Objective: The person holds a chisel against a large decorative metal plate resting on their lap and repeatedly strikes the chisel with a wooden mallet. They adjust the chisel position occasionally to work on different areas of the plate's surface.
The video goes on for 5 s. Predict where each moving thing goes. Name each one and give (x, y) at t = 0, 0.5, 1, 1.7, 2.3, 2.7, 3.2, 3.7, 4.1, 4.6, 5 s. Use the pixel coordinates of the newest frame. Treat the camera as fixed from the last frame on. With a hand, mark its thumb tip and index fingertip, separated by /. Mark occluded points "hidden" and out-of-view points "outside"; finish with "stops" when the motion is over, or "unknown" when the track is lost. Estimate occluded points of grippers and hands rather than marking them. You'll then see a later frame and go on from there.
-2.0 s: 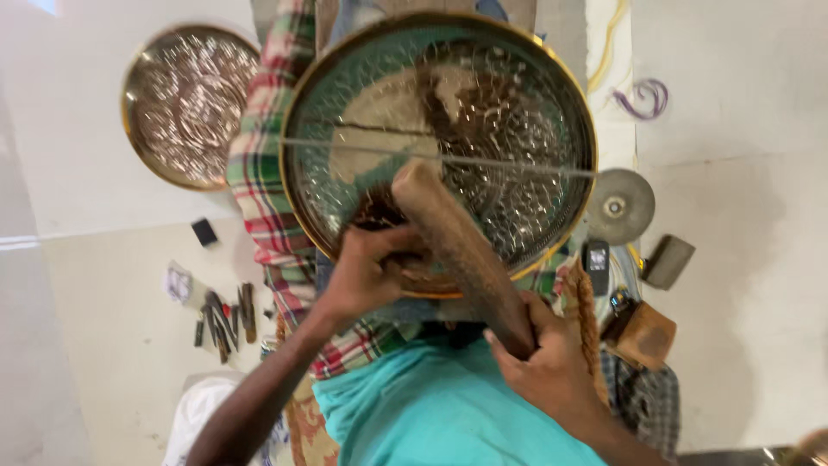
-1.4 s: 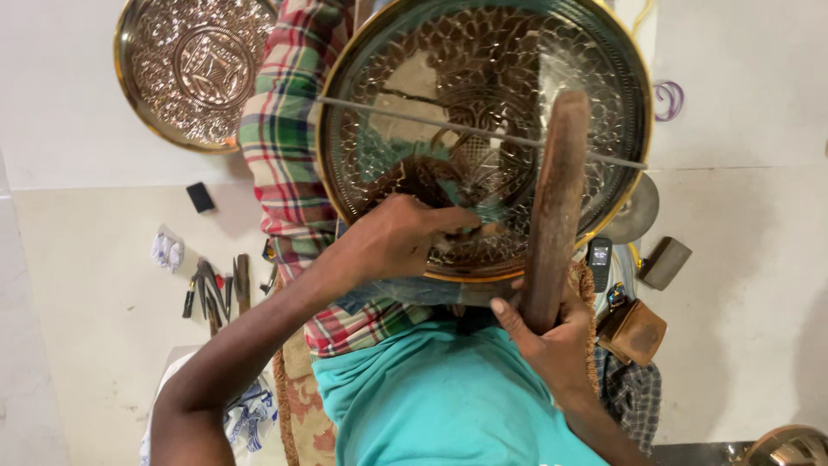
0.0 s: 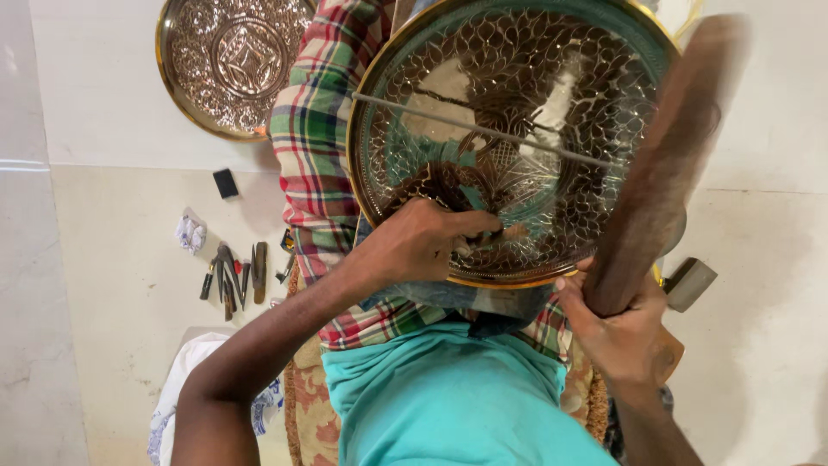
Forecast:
long wooden mallet: (665, 166) (574, 202) (539, 220) (545, 226) (667, 270) (570, 247) (539, 244) (553, 238) (642, 185) (515, 206) (569, 206)
small metal chisel: (501, 234) (494, 237) (496, 239) (496, 241) (497, 243) (494, 247) (497, 251) (486, 220) (484, 225) (481, 229) (459, 194)
left hand: (447, 250)/(501, 219) (442, 248)/(499, 224) (442, 251)/(498, 226) (452, 257)/(497, 229) (448, 255)/(497, 230) (442, 251)/(497, 233) (439, 252)/(495, 238) (437, 236)/(485, 208) (434, 238)/(484, 210) (431, 244)/(479, 212) (460, 221)/(463, 184)
right hand: (560, 285)/(582, 262) (554, 299)/(574, 278) (545, 301)/(567, 288) (546, 308)/(565, 293) (547, 312)/(575, 298) (541, 315)/(562, 295) (537, 315)/(562, 290) (518, 319)/(540, 310) (542, 293)/(565, 279) (546, 301)/(569, 277) (526, 304)/(552, 302)

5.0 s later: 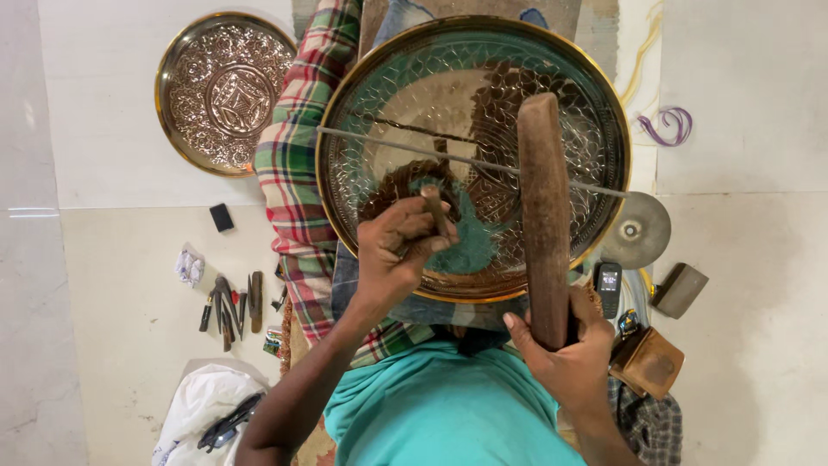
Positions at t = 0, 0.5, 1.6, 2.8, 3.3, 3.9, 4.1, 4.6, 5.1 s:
long wooden mallet: (546, 220) (483, 215) (415, 183) (426, 221) (417, 202) (423, 198) (424, 205) (427, 203) (426, 199)
small metal chisel: (437, 215) (443, 240) (443, 249) (444, 264) (447, 260) (451, 254) stops
left hand: (441, 240)/(440, 205) (447, 260)/(451, 228) (435, 261)/(447, 248) (435, 262)/(449, 254) (434, 262)/(449, 251) (442, 262)/(456, 240) (442, 266)/(455, 242) stops
right hand: (512, 318)/(537, 315) (527, 305)/(550, 270) (545, 269)/(537, 209) (547, 278)/(541, 223) (540, 277)/(533, 219) (537, 269)/(533, 209) (533, 262)/(534, 204) (536, 266)/(538, 206) (537, 266)/(535, 211)

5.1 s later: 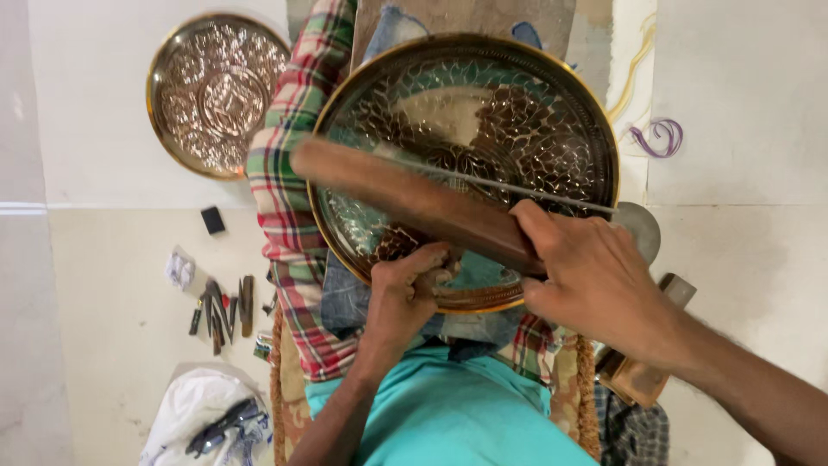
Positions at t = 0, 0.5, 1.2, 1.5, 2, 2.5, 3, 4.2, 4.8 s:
long wooden mallet: (420, 207) (432, 171) (451, 206) (452, 210) (511, 166) (505, 219) (511, 234) (509, 234) (465, 231)
small metal chisel: (448, 261) (457, 252) (454, 259) (453, 260) (460, 254) (466, 256) (470, 258) (456, 253) (445, 261)
left hand: (430, 276)/(451, 244) (431, 281)/(454, 248) (425, 274)/(457, 243) (423, 274)/(459, 242) (422, 275)/(462, 243) (425, 270)/(465, 244) (427, 274)/(469, 247) (422, 269)/(459, 246) (415, 270)/(455, 245)
right hand: (530, 277)/(529, 222) (526, 280)/(529, 237) (541, 299)/(547, 263) (536, 295)/(548, 262) (535, 294)/(555, 266) (548, 319)/(564, 288) (545, 326)/(566, 295) (520, 326)/(542, 296) (538, 310)/(551, 276)

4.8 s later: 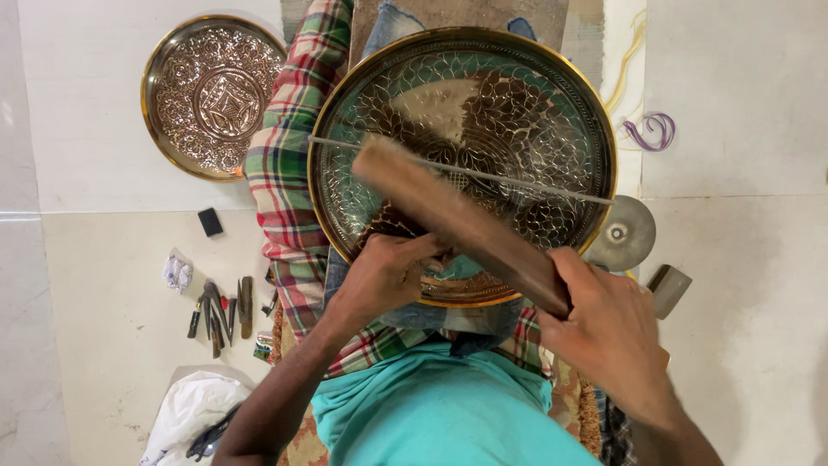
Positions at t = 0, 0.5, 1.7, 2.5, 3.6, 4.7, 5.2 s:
long wooden mallet: (463, 227) (499, 199) hidden (546, 223) (614, 238) (523, 224) (563, 229)
small metal chisel: (444, 256) (456, 248) (469, 239) (472, 252) stops
left hand: (414, 266)/(453, 240) (416, 270)/(456, 240) (426, 252)/(473, 227) (425, 259)/(471, 242) (428, 260)/(473, 241) (433, 264)/(481, 240) (430, 261)/(484, 241)
right hand: (538, 303)/(550, 268) (533, 305)/(549, 275) (549, 442)/(578, 408) (542, 308)/(565, 285) (529, 314)/(550, 299) (537, 306)/(562, 283) (535, 306)/(557, 283)

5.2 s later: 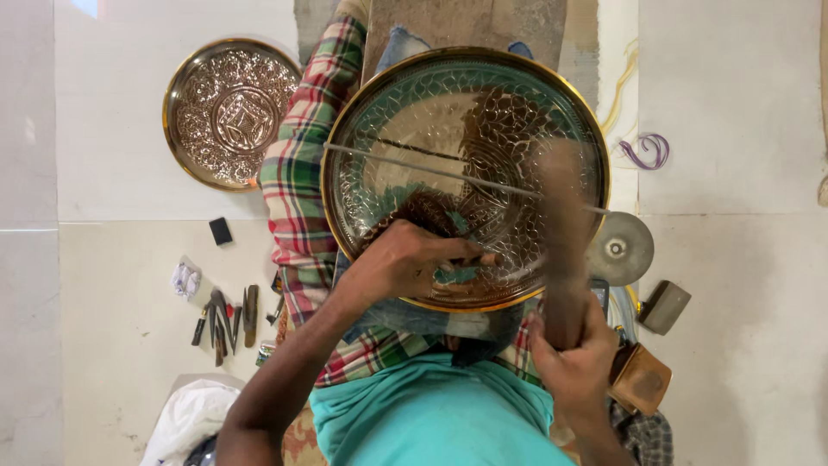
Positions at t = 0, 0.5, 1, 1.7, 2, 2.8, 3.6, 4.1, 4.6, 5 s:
long wooden mallet: (563, 243) (586, 253) (531, 252) (540, 255) (493, 245) (512, 236) (479, 239) (537, 225) (509, 243) (533, 248)
small metal chisel: (475, 260) (481, 260) (488, 265) (477, 255) (461, 256) (467, 257) (455, 263) (469, 260) (464, 258) (481, 261)
left hand: (434, 271)/(486, 251) (432, 270)/(486, 248) (430, 272)/(488, 252) (433, 268)/(474, 238) (438, 268)/(470, 244) (438, 283)/(468, 246) (432, 285)/(468, 245) (430, 276)/(470, 245) (433, 272)/(467, 241) (443, 274)/(478, 251)
right hand: (536, 319)/(557, 296) (533, 326)/(551, 309) (527, 323)/(549, 301) (521, 331)/(539, 318) (540, 321)/(557, 293) (524, 319)/(548, 291) (536, 321)/(550, 288) (535, 318)/(551, 286) (536, 329)/(556, 298) (534, 330)/(548, 310)

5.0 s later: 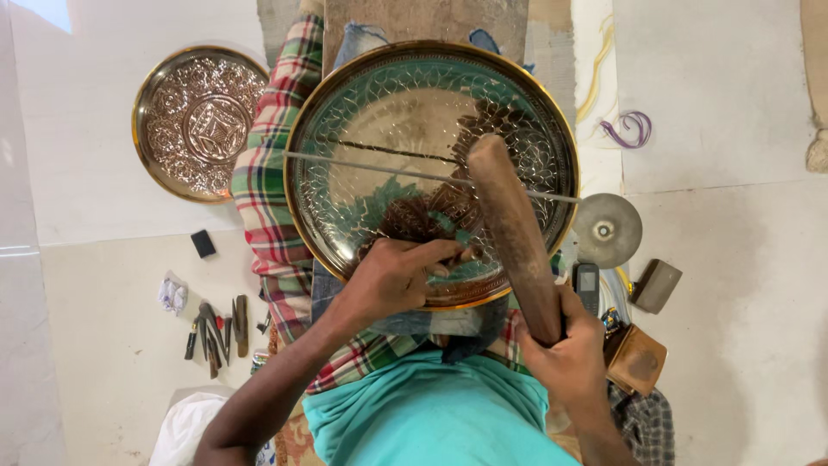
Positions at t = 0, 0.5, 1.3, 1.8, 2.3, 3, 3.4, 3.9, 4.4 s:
long wooden mallet: (517, 237) (465, 236) (484, 215) (529, 207) (479, 234) (487, 228) (487, 229) (554, 190) (574, 187)
small metal chisel: (463, 255) (441, 265) (455, 253) (460, 253) (450, 257) (452, 256) (457, 256) (475, 247) (476, 247)
left hand: (426, 271)/(459, 245) (419, 264)/(454, 245) (420, 270)/(458, 238) (422, 270)/(462, 238) (421, 265)/(463, 237) (428, 272)/(464, 235) (438, 275)/(468, 240) (428, 261)/(471, 235) (434, 266)/(475, 237)
right hand: (523, 320)/(536, 298) (544, 300)/(554, 264) (532, 292)/(545, 260) (535, 302)/(550, 269) (540, 307)/(555, 268) (545, 301)/(557, 269) (546, 301)/(559, 269) (539, 296)/(558, 265) (545, 292)/(563, 265)

